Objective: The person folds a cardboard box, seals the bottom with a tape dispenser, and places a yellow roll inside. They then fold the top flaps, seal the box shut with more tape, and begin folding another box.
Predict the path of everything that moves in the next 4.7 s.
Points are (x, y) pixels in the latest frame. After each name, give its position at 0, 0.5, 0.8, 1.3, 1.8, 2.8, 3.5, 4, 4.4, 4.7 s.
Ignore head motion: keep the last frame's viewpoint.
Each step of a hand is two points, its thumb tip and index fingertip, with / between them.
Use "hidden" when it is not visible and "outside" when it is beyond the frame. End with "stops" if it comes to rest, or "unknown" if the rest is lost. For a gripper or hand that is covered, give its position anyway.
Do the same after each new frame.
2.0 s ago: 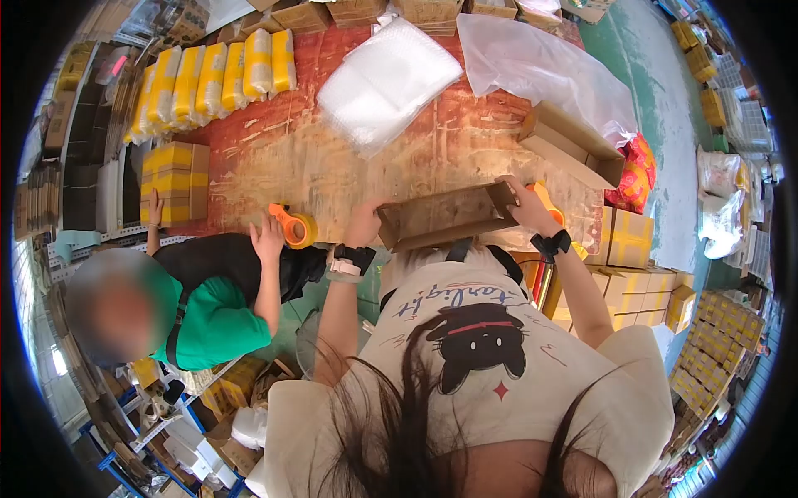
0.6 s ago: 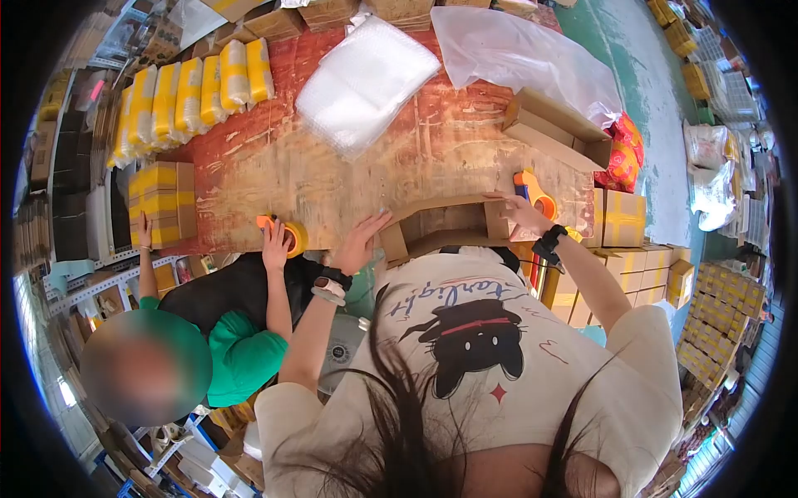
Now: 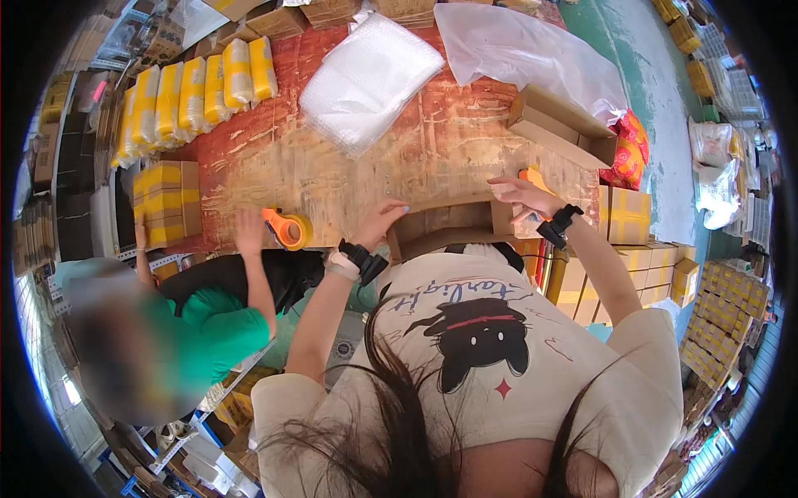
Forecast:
long brown cardboard box: (449, 225) (452, 220) (453, 222) (453, 220) (449, 219) (461, 204) (418, 205) (429, 209) stops
blue and orange tape dispenser: (535, 192) (535, 192) (535, 192) (535, 192) (535, 192) (537, 181) (465, 187) (419, 209) stops
left hand: (402, 205)/(407, 204) (395, 225)/(396, 206) (400, 226)/(402, 199) (403, 256)/(412, 225) (398, 229)/(407, 211) (452, 228)/(459, 186) (436, 220)/(423, 190) (374, 208)/(374, 204) (365, 207)/(382, 230) (370, 208)/(383, 223)
right hand: (499, 194)/(493, 182) (507, 185)/(500, 179) (506, 198)/(497, 186) (500, 222)/(502, 206) (495, 230)/(502, 210) (541, 185)/(546, 195) (472, 177)/(456, 173) (431, 181)/(425, 191) (423, 185)/(418, 195) (425, 185)/(420, 195)

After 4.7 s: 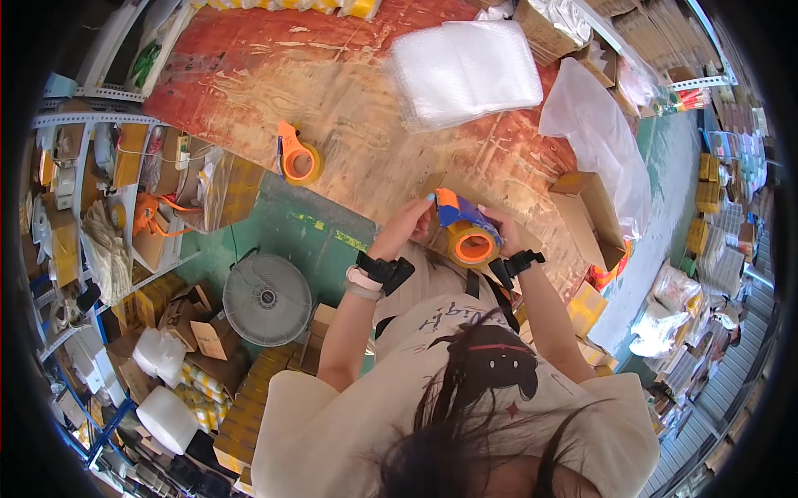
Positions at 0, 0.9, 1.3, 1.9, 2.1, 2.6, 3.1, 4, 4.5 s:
long brown cardboard box: (468, 229) (468, 229) (468, 229) (468, 229) (468, 229) (458, 220) (457, 220) (478, 235) (500, 244)
blue and orange tape dispenser: (466, 227) (464, 222) (471, 219) (477, 218) (478, 218) (478, 217) (479, 218) (488, 219) (528, 258)
left hand: (425, 197)/(426, 218) (423, 196)/(425, 205) (379, 151)/(382, 159) (413, 181)/(414, 190) (420, 186)/(418, 193) (429, 191)/(418, 197) (443, 215)/(436, 175) (451, 210)/(453, 180) (455, 212)/(465, 185)
right hand: (483, 206)/(469, 211) (484, 203)/(469, 209) (492, 204)/(478, 206) (500, 205)/(485, 203) (500, 206)/(485, 203) (500, 205)/(488, 207) (500, 205)/(486, 203) (505, 216)/(508, 230) (541, 257)/(545, 275)

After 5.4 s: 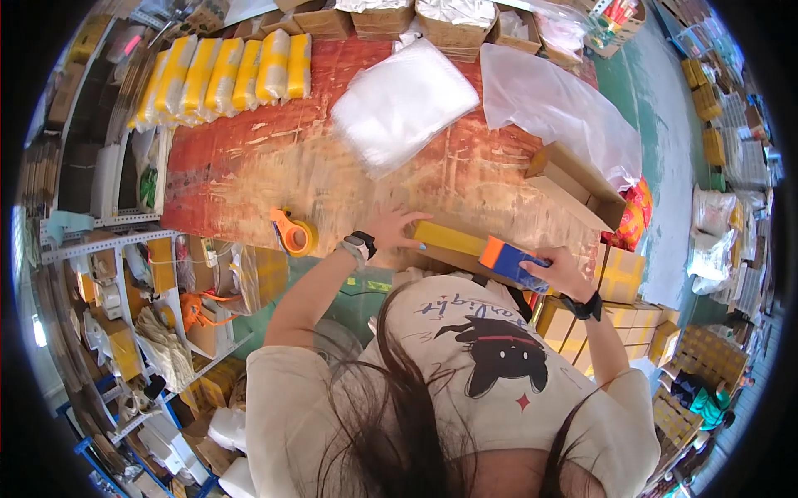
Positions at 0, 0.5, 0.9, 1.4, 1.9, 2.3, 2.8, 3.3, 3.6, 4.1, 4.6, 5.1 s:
long brown cardboard box: (466, 247) (481, 250) (482, 252) (487, 251) (490, 252) (488, 251) (484, 248) (469, 234) (474, 234) (471, 235) (459, 233) (460, 230)
blue and orange tape dispenser: (515, 265) (586, 290) (585, 288) (608, 287) (570, 286) (559, 276) (555, 276) (541, 271) (555, 279) (538, 284) (563, 267) (580, 268)
left hand: (420, 247)/(428, 216) (424, 250)/(434, 216) (421, 250)/(429, 215) (432, 251)/(437, 216) (432, 252)/(437, 216) (429, 247)/(443, 212) (517, 277)/(517, 243) (520, 243)/(517, 228) (519, 241)/(512, 231) (522, 249)/(512, 229) (520, 251)/(528, 225) (499, 223)/(492, 203)
right hand: (525, 266)/(539, 268) (594, 291)/(606, 299) (594, 285)/(595, 296) (619, 286)/(616, 290) (577, 287)/(584, 291) (567, 276)/(575, 275) (565, 276)/(570, 278) (547, 278)/(553, 275) (561, 286)/(567, 284) (521, 285)/(532, 282) (564, 267)/(570, 281) (587, 266)/(584, 285)

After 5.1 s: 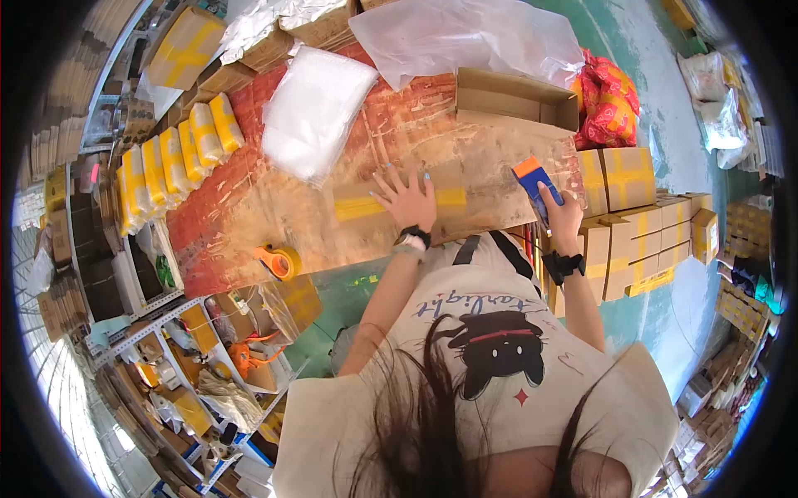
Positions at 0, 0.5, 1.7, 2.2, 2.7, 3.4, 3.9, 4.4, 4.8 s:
long brown cardboard box: (399, 202) (416, 199) (403, 202) (403, 202) (403, 202) (403, 202) (408, 203) (398, 203) (395, 208)
blue and orange tape dispenser: (537, 189) (517, 204) (440, 271) (516, 175) (519, 167) (529, 159) (495, 165) (496, 175) (486, 198)
left hand: (426, 180)/(410, 163) (362, 216)/(355, 203) (362, 269)/(369, 276) (327, 241)/(330, 244) (327, 237)/(327, 240) (317, 239)/(317, 242) (364, 229)/(365, 225) (338, 213)/(338, 214) (398, 187)/(388, 168)
right hand: (542, 185)/(553, 207) (537, 185)/(519, 191) (450, 271)/(446, 266) (514, 174)/(532, 167) (522, 163)/(536, 154) (533, 153)/(543, 144) (491, 159)/(510, 151) (491, 171)/(508, 163) (484, 199)/(502, 187)

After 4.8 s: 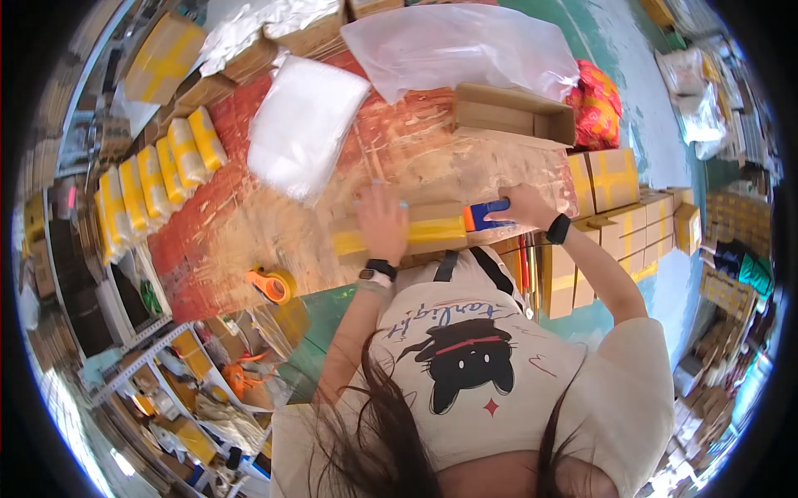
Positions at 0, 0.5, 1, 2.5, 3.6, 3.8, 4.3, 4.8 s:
blue and orange tape dispenser: (489, 215) (489, 208) (512, 184) (494, 196) (513, 189) stops
yellow-taped bubble-wrapped roll: (186, 152) (186, 152) (186, 152) (181, 155) (267, 226) (362, 236) (399, 208) (404, 228)
left hand: (402, 209)/(391, 190) (462, 222)/(461, 200) (452, 224)/(444, 190) (195, 170)/(177, 187) (255, 265)/(261, 243) (334, 284)/(323, 245) (366, 248)/(359, 207) (379, 251)/(376, 218)
right hand: (490, 218)/(506, 204) (486, 225)/(496, 218) (495, 200)/(508, 181) (392, 223)/(409, 190) (380, 210)/(396, 183) (391, 221)/(390, 180) (432, 204)/(441, 169) (428, 233)/(433, 205)

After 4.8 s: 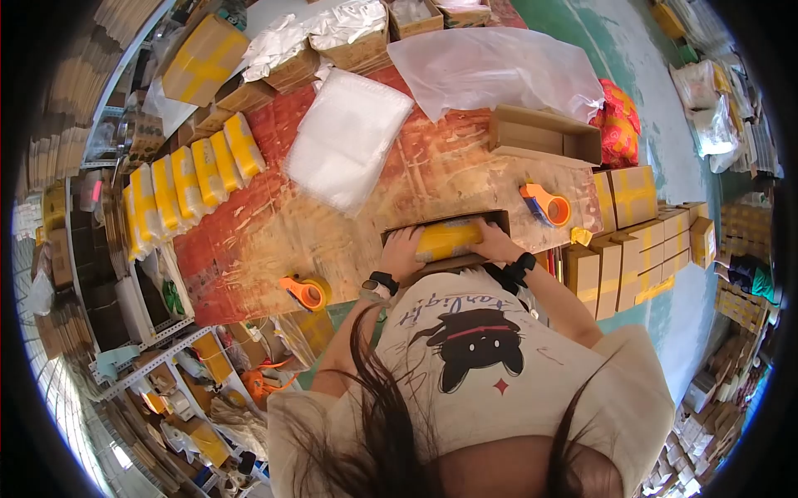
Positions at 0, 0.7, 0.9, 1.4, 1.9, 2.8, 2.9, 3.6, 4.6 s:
long brown cardboard box: (445, 242) (446, 238) (447, 236) (445, 232) (448, 227) (443, 227) (441, 228) (432, 231) (435, 238)
yellow-taped bubble-wrapped roll: (446, 239) (432, 248) (432, 250) (434, 250) (433, 245) (419, 244) (417, 247) (442, 229) (458, 213)
left hand: (423, 260)/(422, 229) (393, 252)/(384, 244) (393, 246)/(382, 236) (396, 248)/(385, 244) (397, 245)/(392, 247) (382, 256)/(374, 254) (385, 252)/(371, 247) (416, 233)/(388, 241) (414, 231)/(390, 247)
right hand: (470, 245)/(474, 218) (457, 231)/(472, 225) (458, 229)/(468, 223) (463, 233)/(479, 226) (462, 215)/(461, 215) (456, 219)/(477, 212) (458, 224)/(479, 214) (491, 215)/(489, 195) (491, 217)/(493, 193)

